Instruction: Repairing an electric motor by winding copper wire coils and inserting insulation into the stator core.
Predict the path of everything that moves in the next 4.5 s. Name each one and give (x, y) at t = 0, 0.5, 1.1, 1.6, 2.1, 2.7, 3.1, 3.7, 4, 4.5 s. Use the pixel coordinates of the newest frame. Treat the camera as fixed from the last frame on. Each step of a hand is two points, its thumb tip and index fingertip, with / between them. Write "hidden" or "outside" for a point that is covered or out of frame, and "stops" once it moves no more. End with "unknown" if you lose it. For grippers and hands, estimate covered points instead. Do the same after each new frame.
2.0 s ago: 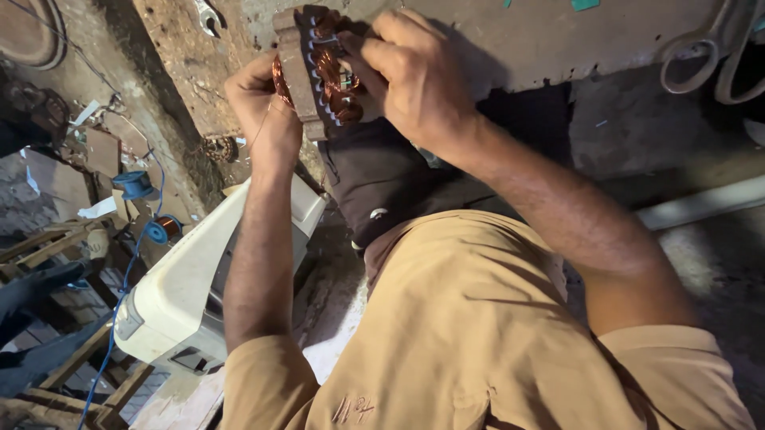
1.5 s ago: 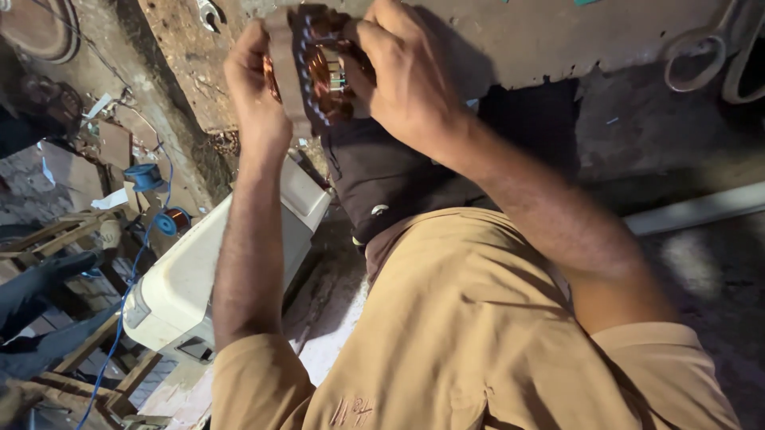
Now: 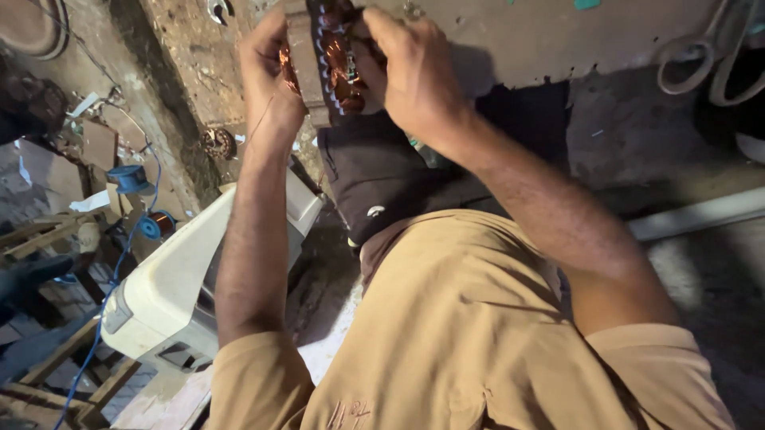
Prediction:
stator with copper windings: (320, 62) (313, 58) (323, 61) (328, 58) (328, 60) (322, 55) (316, 53) (313, 65) (308, 72) (320, 65)
left hand: (317, 40)/(307, 16) (273, 43)/(280, 45) (321, 79)/(329, 68) (319, 63)/(322, 43) (318, 64)/(317, 58) (317, 54)/(316, 49) (305, 39)/(303, 40) (319, 49)/(307, 17) (317, 48)/(309, 14) (318, 48)/(309, 22)
right hand: (359, 40)/(363, 34) (393, 37)/(377, 21) (374, 74)/(371, 41) (377, 55)/(375, 41) (375, 46)/(374, 41) (360, 65)/(363, 32) (355, 63)/(360, 34) (372, 43)/(358, 2) (354, 51)/(347, 8) (374, 40)/(375, 41)

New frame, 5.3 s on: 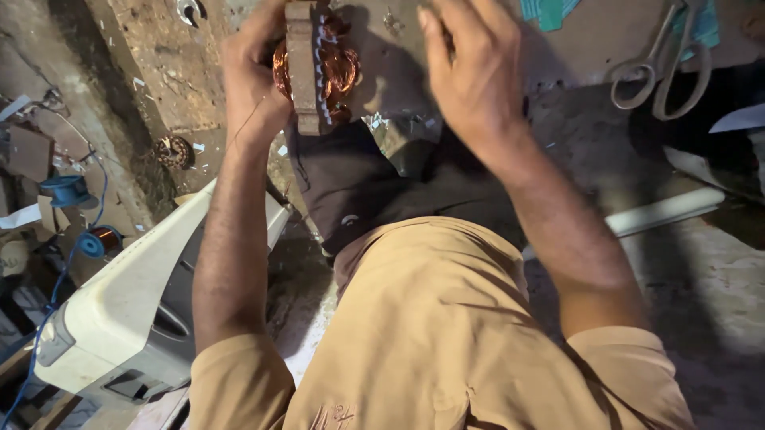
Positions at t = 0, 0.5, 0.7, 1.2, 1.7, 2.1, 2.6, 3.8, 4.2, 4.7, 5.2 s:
stator with copper windings: (313, 69) (327, 65) (327, 65) (327, 65) (327, 65) (331, 71) (331, 63) (337, 70) (346, 64) (342, 67) (349, 71)
small white insulation strip: hidden (424, 96) (420, 127) (412, 173) (408, 172) (373, 47) hidden hidden hidden hidden hidden
left hand: (322, 50)/outside (230, 102)/(216, 101) (343, 181)/(321, 173) (402, 177)/(400, 161) (341, 181)/(343, 183) (293, 43)/(276, 7) (334, 43)/(326, 8) (340, 44)/(324, 0) (351, 41)/outside (351, 56)/(337, 0) (345, 58)/(335, 12)
right hand: (419, 20)/(421, 4) (427, 123)/(429, 100) (429, 135)/(426, 121) (422, 179)/(423, 163) (426, 167)/(427, 158) (373, 68)/(384, 55) (383, 69)/(382, 52) (369, 74)/(383, 32) (379, 58)/(410, 57) (379, 64)/(395, 54) (375, 46)/(404, 28)

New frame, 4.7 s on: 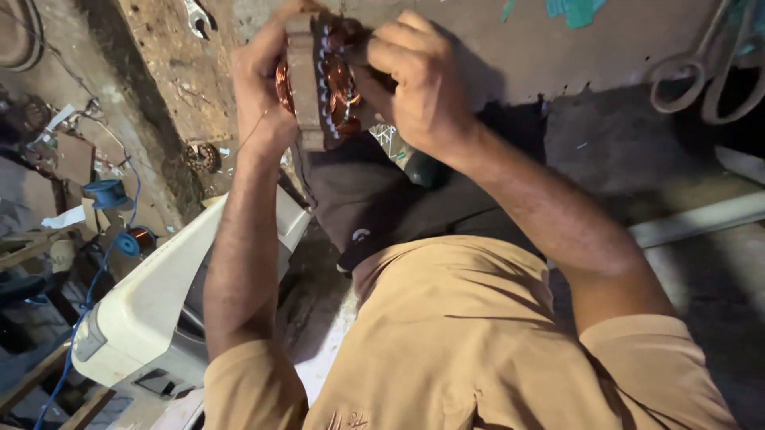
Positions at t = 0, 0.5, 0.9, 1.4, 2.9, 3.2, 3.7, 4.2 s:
stator with copper windings: (316, 81) (323, 85) (325, 87) (304, 91) (309, 129) (299, 115) (309, 79) (316, 67)
left hand: (330, 69)/(314, 16) (323, 71)/(314, 26) (320, 67)/(304, 27) (269, 71)/(268, 45) (305, 89)/(313, 41) (293, 153)/(240, 87) (300, 65)/(265, 11) (307, 57)/(293, 18)
right hand: (357, 77)/(370, 67) (353, 59)/(379, 41) (365, 63)/(374, 44) (334, 164)/(321, 139) (370, 157)/(363, 119) (342, 174)/(344, 156) (368, 118)/(337, 115) (354, 127)/(332, 124)

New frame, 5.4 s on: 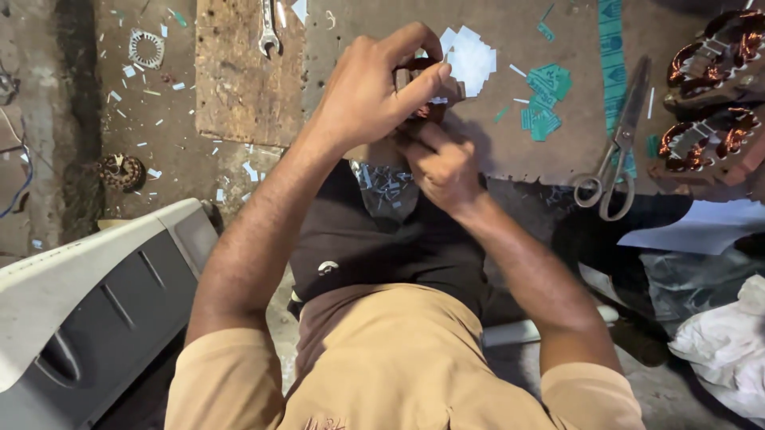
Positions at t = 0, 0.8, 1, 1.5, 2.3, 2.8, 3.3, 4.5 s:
stator with copper windings: (424, 91) (411, 109) (411, 110) (412, 108) (417, 106) (419, 118) (416, 118) (412, 120)
left hand: (445, 70)/(432, 51) (407, 161)/(392, 99) (405, 164)/(390, 133) (401, 159)/(386, 135) (337, 129)/(356, 80) (398, 142)/(398, 124) (384, 92)/(392, 121) (388, 97)/(401, 116)
right hand: (405, 143)/(391, 134) (408, 161)/(421, 138) (404, 163)/(425, 148) (407, 158)/(423, 141) (480, 116)/(475, 95) (442, 131)/(436, 124) (438, 136)/(446, 100) (440, 123)/(433, 98)

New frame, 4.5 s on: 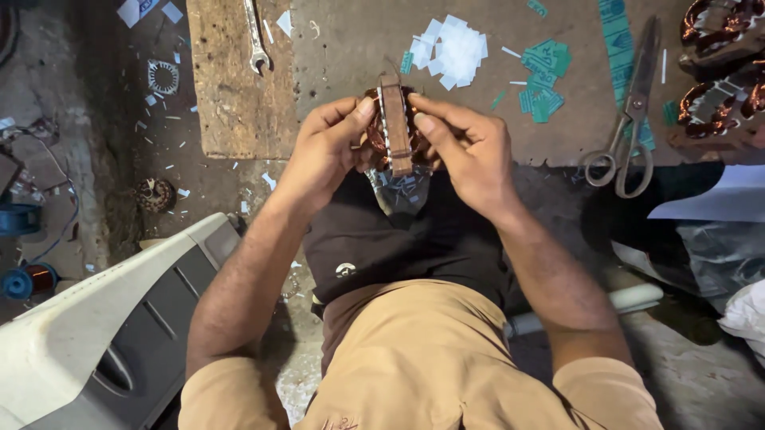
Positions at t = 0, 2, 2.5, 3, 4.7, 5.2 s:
stator with copper windings: (393, 124) hidden hidden hidden outside outside
unwound stator core: hidden hidden hidden (490, 62) (382, 128) (382, 128)
left hand: (368, 105)/(384, 122) (363, 89)/(351, 101) (360, 92)/(351, 102) (360, 89)/(349, 94) (319, 72)/(322, 73) (323, 67)/(327, 80)

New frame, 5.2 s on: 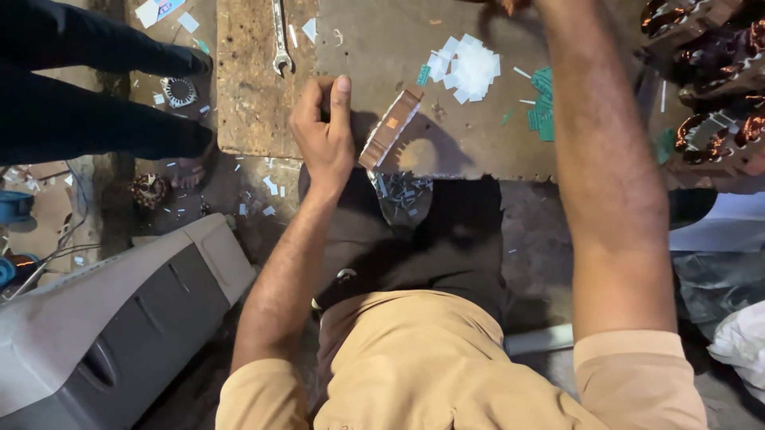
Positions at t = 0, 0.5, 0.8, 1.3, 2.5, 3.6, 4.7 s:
loose copper wire coil: (507, 6) (502, 106) (476, 167) (459, 214) (439, 213) (426, 188) (460, 187)
left hand: (341, 80)/(342, 93) (418, 85)/(453, 66) (422, 136)/(448, 143) (437, 213)/(441, 221) (364, 185)/(374, 213) (413, 206)/(419, 204) (329, 129)/(330, 132)
right hand: outside (537, 43)/(528, 37) (508, 143)/(495, 120) (482, 220)/(476, 199) (523, 223)/(510, 233) (427, 234)/(427, 214) (427, 200)/(436, 192)

